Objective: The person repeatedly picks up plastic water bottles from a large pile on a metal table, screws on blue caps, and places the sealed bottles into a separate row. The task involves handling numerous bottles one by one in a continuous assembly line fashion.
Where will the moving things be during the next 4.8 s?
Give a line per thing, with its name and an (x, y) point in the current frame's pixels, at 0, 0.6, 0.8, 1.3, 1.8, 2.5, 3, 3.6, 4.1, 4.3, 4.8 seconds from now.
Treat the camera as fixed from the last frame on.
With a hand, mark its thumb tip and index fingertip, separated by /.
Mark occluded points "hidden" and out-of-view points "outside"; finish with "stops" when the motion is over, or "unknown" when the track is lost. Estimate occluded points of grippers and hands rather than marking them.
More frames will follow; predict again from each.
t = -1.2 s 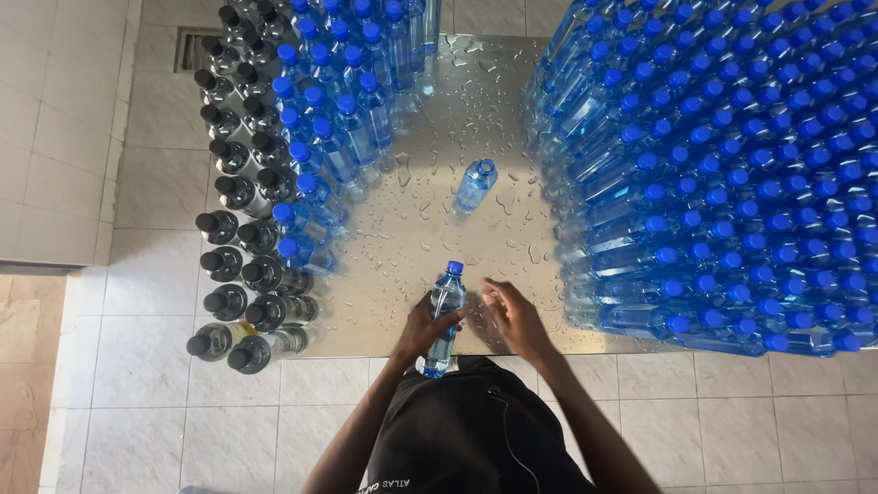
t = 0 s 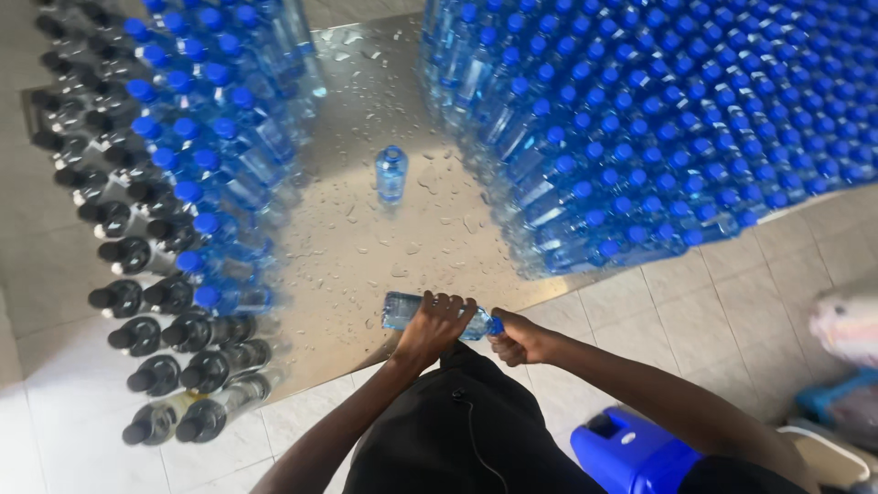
blue-capped plastic water bottle: (439, 316) (506, 274) (467, 181) (435, 116) hidden hidden hidden hidden hidden hidden hidden
blue-capped plastic water bottle: (236, 298) (236, 298) (236, 298) (236, 298) (234, 301) (373, 318) (375, 317) (358, 266) (383, 283) (396, 314) (419, 304)
left hand: (450, 322)/(467, 305) (526, 296)/(504, 246) (450, 260)/(411, 225) (372, 357)/(343, 348) (325, 366)/(294, 357) (386, 300)/(368, 297) (387, 299)/(378, 299) (394, 287)/(349, 248) (412, 314)/(388, 264) (413, 334)/(404, 290) (434, 327)/(429, 281)
right hand: (486, 317)/(507, 332) (512, 266)/(508, 251) (473, 161)/(473, 150) (419, 106)/(420, 89) (236, 328)/(223, 279) (373, 295)/(370, 277) (423, 275)/(418, 269) (411, 251)/(399, 231) (408, 277)/(384, 254) (418, 287)/(425, 276) (440, 282)/(459, 271)

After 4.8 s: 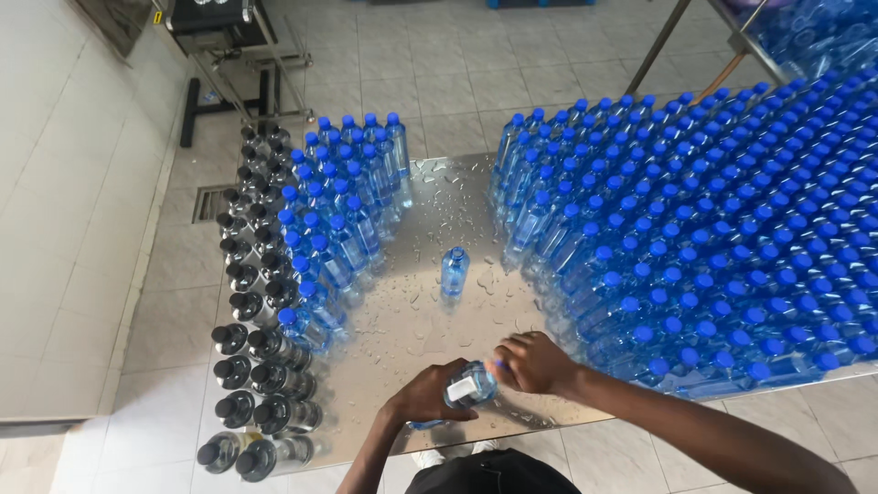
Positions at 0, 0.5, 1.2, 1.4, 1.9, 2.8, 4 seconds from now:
blue-capped plastic water bottle: (464, 390) (476, 395) (482, 363) (504, 346) (538, 247) hidden hidden
blue-capped plastic water bottle: (325, 307) (325, 307) (325, 307) (325, 307) (325, 307) (377, 350) (424, 368)
left hand: (473, 413)/(476, 368) (482, 428)/(485, 381) (476, 365)/(496, 340) (517, 356)/(511, 319) (481, 363)/(454, 325) (389, 369)/(351, 347) (445, 357)/(439, 350)
right hand: (485, 369)/(504, 364) (505, 380)/(516, 377) (526, 346)/(547, 363) (537, 311)/(540, 315) (544, 230)/(548, 219) (379, 359)/(382, 323) (469, 348)/(458, 336)

